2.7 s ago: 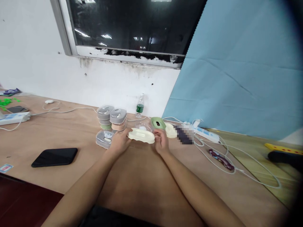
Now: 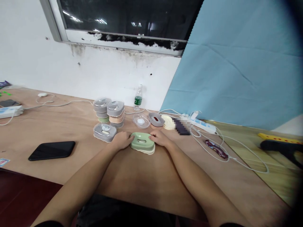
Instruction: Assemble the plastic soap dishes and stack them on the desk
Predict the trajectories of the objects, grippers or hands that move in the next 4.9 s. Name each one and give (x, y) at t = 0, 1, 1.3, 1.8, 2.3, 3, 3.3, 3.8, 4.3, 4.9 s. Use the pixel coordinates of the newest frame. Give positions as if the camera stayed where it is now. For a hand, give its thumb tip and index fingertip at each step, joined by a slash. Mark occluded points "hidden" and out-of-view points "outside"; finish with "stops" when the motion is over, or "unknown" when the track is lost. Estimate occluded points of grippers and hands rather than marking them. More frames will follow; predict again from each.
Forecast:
clear lid with sticker: (141, 121) (141, 121) (141, 123) (140, 125) (140, 134) (139, 136) stops
left hand: (134, 136)/(131, 140) (132, 136)/(134, 131) (131, 135)/(134, 130) (134, 129)/(129, 119) (133, 130)/(132, 127) (134, 133)/(132, 130) (134, 133)/(132, 130) (134, 132)/(132, 129) (132, 131)/(134, 129) (135, 132)/(135, 130)
right hand: (149, 137)/(155, 140) (148, 131)/(148, 125) (148, 131)/(149, 128) (152, 130)/(150, 130) (149, 134)/(155, 139) (147, 136)/(155, 139) (148, 136)/(156, 139) (149, 130)/(154, 135) (168, 123)/(170, 119) (166, 127)/(167, 123)

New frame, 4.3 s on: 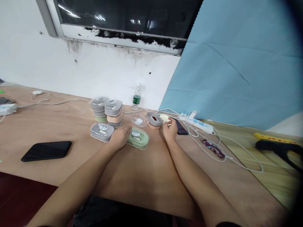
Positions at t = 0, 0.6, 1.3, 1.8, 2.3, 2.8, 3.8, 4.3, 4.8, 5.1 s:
green slotted soap tray: (137, 139) (139, 139) (139, 140) (141, 146) (137, 145) (101, 129) (101, 125) stops
clear lid with sticker: (137, 135) (138, 136) (138, 136) (140, 142) (136, 142) (100, 125) (100, 121) stops
cream soap dish base: (165, 119) (166, 119) (164, 112) (158, 120) (156, 118) (157, 117) (158, 117) (157, 118) (156, 117) (160, 114)
left hand: (131, 130)/(133, 128) (134, 131)/(134, 129) (136, 135)/(134, 128) (137, 153)/(139, 131) (129, 154)/(138, 133) (98, 138)/(100, 118) (141, 151)/(145, 145) (144, 147)/(145, 142) (143, 147)/(143, 141) (143, 144)/(143, 135)
right hand: (167, 123)/(169, 118) (165, 126)/(166, 122) (162, 122)/(164, 119) (158, 123)/(159, 120) (159, 123)/(159, 120) (158, 123)/(159, 120) (160, 122)/(160, 120) (168, 125)/(169, 121) (164, 124)/(164, 117) (168, 121)/(169, 117)

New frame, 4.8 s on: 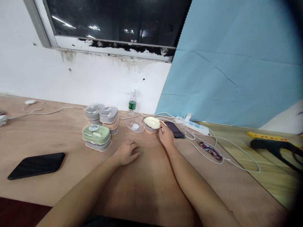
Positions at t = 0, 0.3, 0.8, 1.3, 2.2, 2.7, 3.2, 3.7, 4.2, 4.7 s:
cream soap dish base: (152, 122) (155, 119) (136, 134) (142, 151) (138, 152) (138, 152) hidden hidden hidden hidden
grey slotted soap tray: (150, 128) (150, 128) (150, 128) (151, 124) (140, 136) (138, 145) (138, 148) (138, 149) (136, 147) (137, 147)
clear lid with sticker: (135, 126) (135, 126) (135, 126) (135, 126) (135, 126) (135, 126) (135, 126) (137, 131) (136, 132) (137, 142)
left hand: (140, 154)/(140, 148) (140, 152)/(139, 142) (129, 132)/(126, 128) (133, 147)/(129, 147) (136, 145)/(130, 127) (132, 143)/(128, 142) (130, 145)/(130, 144) (129, 145)/(128, 142) (131, 138)/(124, 125) (134, 140)/(127, 133)
right hand: (161, 129)/(160, 122) (164, 126)/(165, 121) (151, 136)/(148, 133) (153, 132)/(152, 128) (151, 133)/(147, 130) (145, 139)/(147, 143) (143, 134)/(141, 128) (144, 135)/(146, 133) (147, 137)/(150, 130) (144, 136)/(149, 141)

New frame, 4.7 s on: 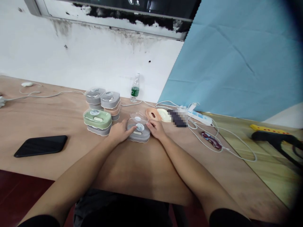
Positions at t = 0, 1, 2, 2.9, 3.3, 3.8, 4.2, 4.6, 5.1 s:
grey slotted soap tray: (139, 133) (136, 133) (127, 119) (125, 118) stops
clear lid with sticker: (140, 128) (135, 129) (126, 117) stops
cream soap dish base: (164, 115) (164, 115) (164, 115) (170, 122) (147, 131) (145, 136) (143, 141) stops
clear lid with sticker: (138, 118) (138, 118) (138, 118) (138, 118) (138, 118) (138, 118) (138, 118) (138, 118) (144, 116)
left hand: (136, 127)/(129, 120) (130, 124)/(129, 122) (131, 131)/(136, 127) (135, 131)/(133, 125) (135, 131)/(135, 123) (146, 149)/(142, 145) (144, 149)/(139, 145) (139, 141)/(144, 138) (140, 141)/(144, 137)
right hand: (146, 123)/(151, 128) (141, 133)/(149, 135) (152, 118)/(152, 118) (154, 118)/(155, 116) (138, 132)/(136, 129) (153, 120)/(152, 116) (150, 123)/(151, 117) (147, 124)/(144, 120) (150, 119)/(152, 120)

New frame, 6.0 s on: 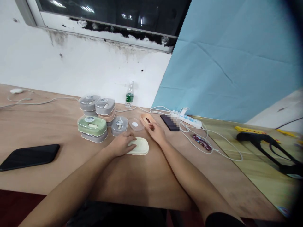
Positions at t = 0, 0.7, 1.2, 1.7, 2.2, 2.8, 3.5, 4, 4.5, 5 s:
pink slotted soap tray: (148, 121) (139, 131) (139, 136) (141, 144) (140, 146) (139, 142) (137, 142) (137, 142) (137, 142) (138, 138)
clear lid with sticker: (135, 124) (135, 124) (135, 124) (135, 124) (137, 125) (143, 120) (138, 136) (138, 137) (137, 138) (138, 134)
left hand: (135, 145)/(137, 140) (132, 134)/(125, 118) (133, 135)/(131, 131) (135, 138)/(128, 142) (133, 140)/(130, 139) (137, 140)/(134, 127) (131, 134)/(128, 131) (133, 135)/(129, 133) (136, 141)/(129, 132) (136, 146)/(131, 132)
right hand: (147, 127)/(148, 126) (148, 133)/(146, 124) (148, 126)/(149, 132) (144, 130)/(143, 130) (141, 132)/(141, 131) (152, 122)/(150, 125) (144, 132)/(149, 138) (143, 135)/(148, 138) (143, 134)/(142, 135) (144, 130)/(144, 133)

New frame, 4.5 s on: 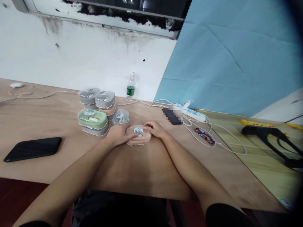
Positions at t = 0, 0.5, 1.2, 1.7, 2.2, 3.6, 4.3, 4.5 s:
pink slotted soap tray: (138, 136) (140, 132) (141, 133) (141, 131) (140, 131) (143, 122) (136, 126) (136, 126)
clear lid with sticker: (138, 131) (140, 128) (141, 128) (140, 126) (140, 126) (143, 118) (136, 121) (136, 121)
right hand: (144, 128)/(144, 129) (146, 124)/(146, 127) (146, 124)/(145, 125) (147, 124)/(146, 124) (146, 123)/(146, 126) (151, 116)/(150, 116) (140, 130)/(140, 119) (139, 132)/(139, 120)

